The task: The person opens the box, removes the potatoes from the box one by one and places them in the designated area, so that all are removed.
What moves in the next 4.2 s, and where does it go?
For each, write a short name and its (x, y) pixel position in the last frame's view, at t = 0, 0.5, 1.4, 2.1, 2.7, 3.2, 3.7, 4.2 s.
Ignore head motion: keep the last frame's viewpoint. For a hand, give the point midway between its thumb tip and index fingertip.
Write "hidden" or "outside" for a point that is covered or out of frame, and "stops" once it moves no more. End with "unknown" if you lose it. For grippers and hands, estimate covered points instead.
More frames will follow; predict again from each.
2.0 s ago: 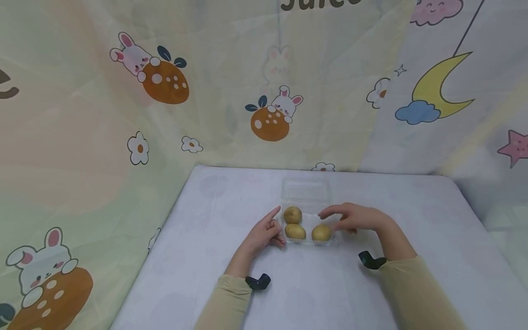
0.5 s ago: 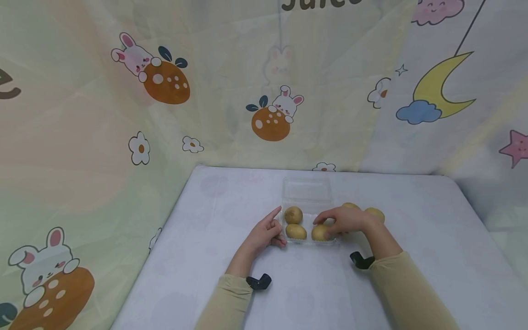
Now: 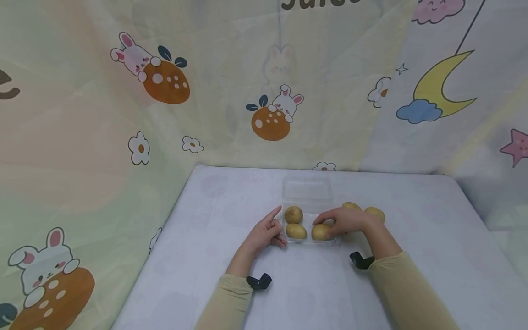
yellow potato: (323, 232) (323, 223) (352, 221) (356, 230) stops
right hand: (323, 233) (324, 221) (354, 222) (358, 230) (357, 232) (357, 232) (358, 230) (350, 214)

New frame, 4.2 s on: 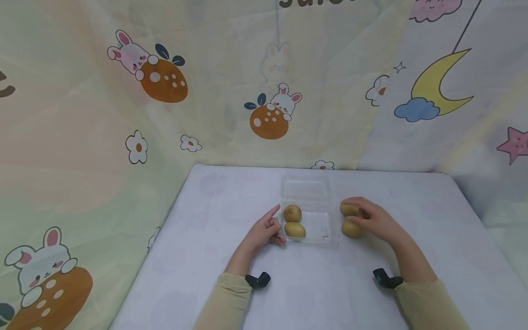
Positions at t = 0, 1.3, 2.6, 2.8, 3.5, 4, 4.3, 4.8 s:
brownish round potato: (292, 214) (292, 214) (293, 217) (293, 217) (293, 215) (298, 211) (304, 210) (329, 213)
right hand: (348, 212) (295, 214) (294, 216) (294, 215) (294, 214) (299, 212) (307, 212) (332, 215)

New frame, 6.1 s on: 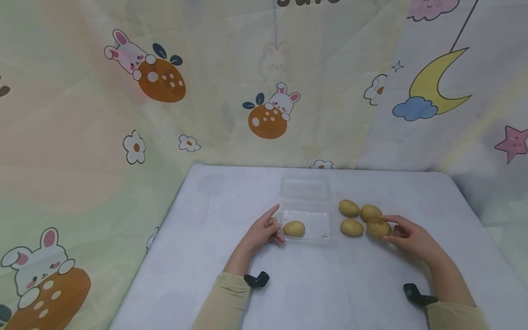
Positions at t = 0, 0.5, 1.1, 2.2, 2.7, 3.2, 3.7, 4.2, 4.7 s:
right hand: (385, 229) (385, 232) (384, 233) (386, 232) (374, 218) (327, 212) (303, 215) (296, 222) (293, 226)

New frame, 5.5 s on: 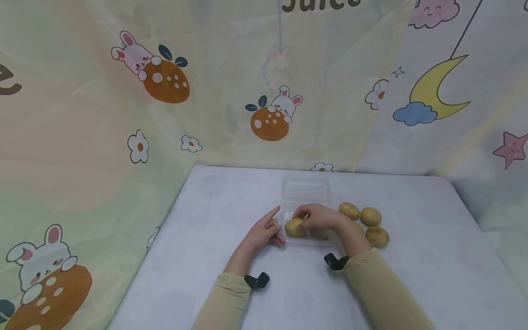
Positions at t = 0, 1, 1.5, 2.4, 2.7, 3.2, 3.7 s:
yellow potato: (295, 227) (344, 217) (364, 219) (395, 227) (396, 230) stops
right hand: (298, 226) (348, 216) (369, 218) (403, 228) (404, 229) (400, 230) (399, 228)

